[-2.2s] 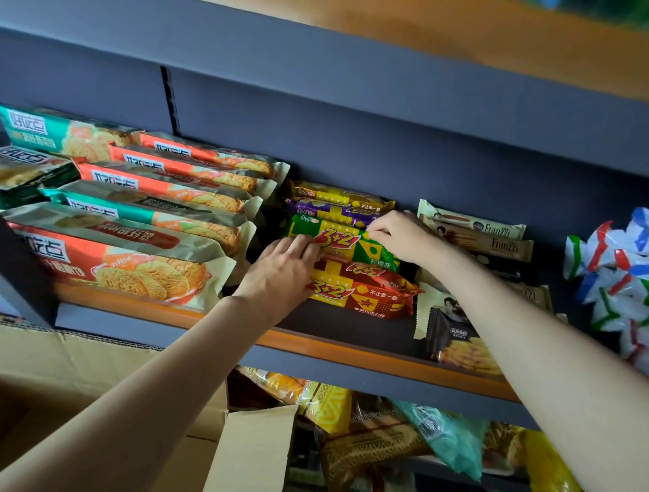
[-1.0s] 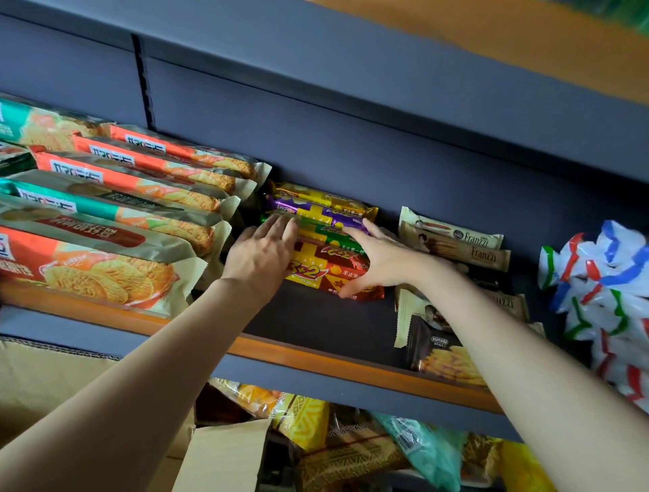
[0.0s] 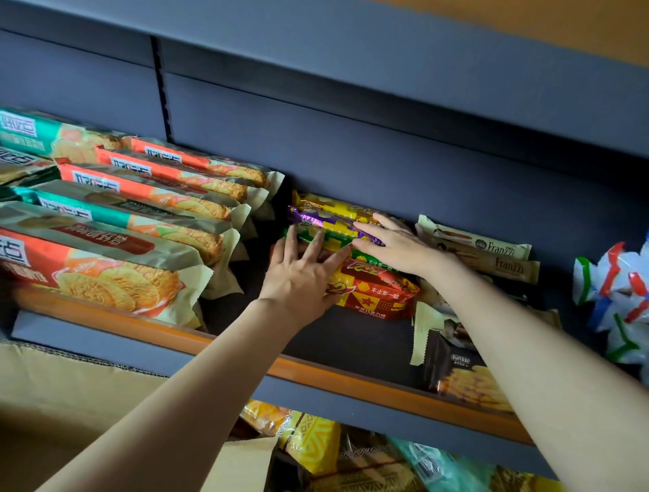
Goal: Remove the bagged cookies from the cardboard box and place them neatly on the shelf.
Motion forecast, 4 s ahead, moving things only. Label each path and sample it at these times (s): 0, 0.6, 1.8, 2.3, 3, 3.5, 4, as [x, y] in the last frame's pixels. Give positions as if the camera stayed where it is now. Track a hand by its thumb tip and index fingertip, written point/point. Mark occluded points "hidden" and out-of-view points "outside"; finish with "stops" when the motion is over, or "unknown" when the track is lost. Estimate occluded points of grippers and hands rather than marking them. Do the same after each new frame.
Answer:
red 3+2 biscuit pack: [353, 285] [324, 279] stops
black Franzzi cookie pack: [473, 375] [473, 375] [467, 350] [478, 327] [487, 318] [473, 310] [471, 320]
pale green Franzzi cookie pack: [454, 331] [454, 331] [538, 333] [539, 312] [544, 304] [528, 293] [530, 303]
tan Franzzi cookie pack: [527, 315] [527, 315] [517, 297] [545, 294] [559, 294] [594, 299] [605, 303]
black Franzzi cookie pack: [494, 286] [494, 286] [495, 268] [488, 262] [499, 261] [523, 269] [523, 269]
left hand: [344, 287]/[351, 232] [482, 334]/[464, 280] [494, 362]/[486, 312] [493, 326]/[491, 271] [501, 323]/[496, 270] [484, 307]/[501, 267] [450, 329]/[463, 279]
right hand: [351, 237]/[352, 221] [464, 269]/[457, 258] [483, 307]/[481, 256] [477, 285]/[474, 235] [494, 279]/[491, 243] [522, 322]/[511, 274] [511, 314]/[507, 261]

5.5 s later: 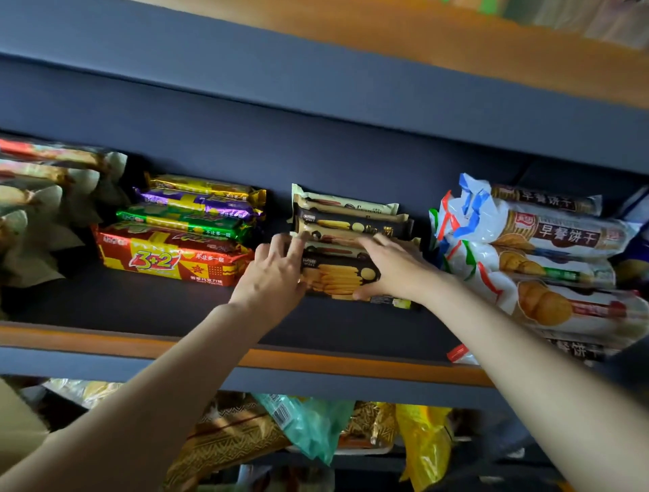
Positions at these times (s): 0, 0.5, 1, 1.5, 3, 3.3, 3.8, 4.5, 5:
red 3+2 biscuit pack: [172, 257] [172, 257] [172, 257] [172, 257] [172, 257] [178, 252] [207, 256] stops
left hand: [308, 274]/[307, 224] [314, 278]/[326, 230] [307, 280]/[315, 220] [290, 279]/[302, 231] [99, 282]/[115, 232] [127, 261]/[120, 205] [133, 254]/[149, 203] [164, 253]/[177, 209] [151, 256]/[171, 212]
right hand: [348, 297]/[353, 236] [360, 283]/[365, 227] [354, 288]/[360, 224] [338, 288]/[345, 228] [184, 270]/[181, 220] [167, 284]/[178, 196] [171, 270]/[176, 194] [175, 203]/[201, 191] [187, 205]/[198, 192]

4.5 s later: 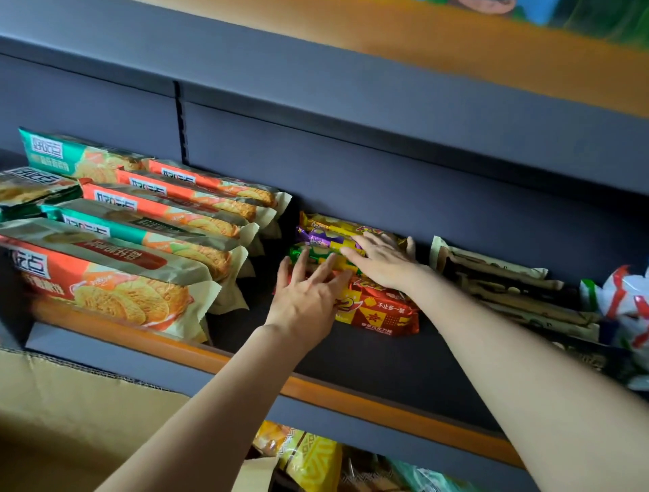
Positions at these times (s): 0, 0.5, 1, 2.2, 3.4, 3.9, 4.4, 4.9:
left hand: [337, 298]/[353, 256] [337, 301]/[358, 261] [456, 349]/[448, 310] outside outside outside outside [539, 401]/[522, 340]
right hand: [339, 246]/[351, 235] [358, 252]/[358, 238] [575, 408]/[556, 339] outside outside outside outside [648, 406]/[610, 341]

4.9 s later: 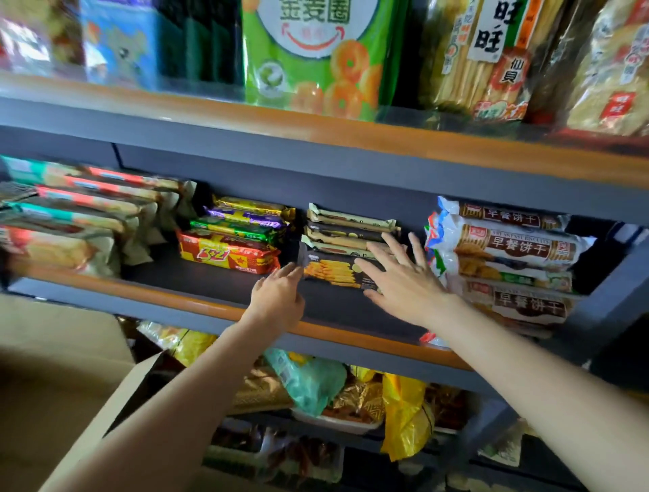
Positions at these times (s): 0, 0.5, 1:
left hand: [298, 289]/[303, 257] [217, 259]/[224, 228] [203, 257]/[215, 227]
right hand: [362, 285]/[353, 251] [253, 265]/[259, 232] [238, 259]/[254, 224]

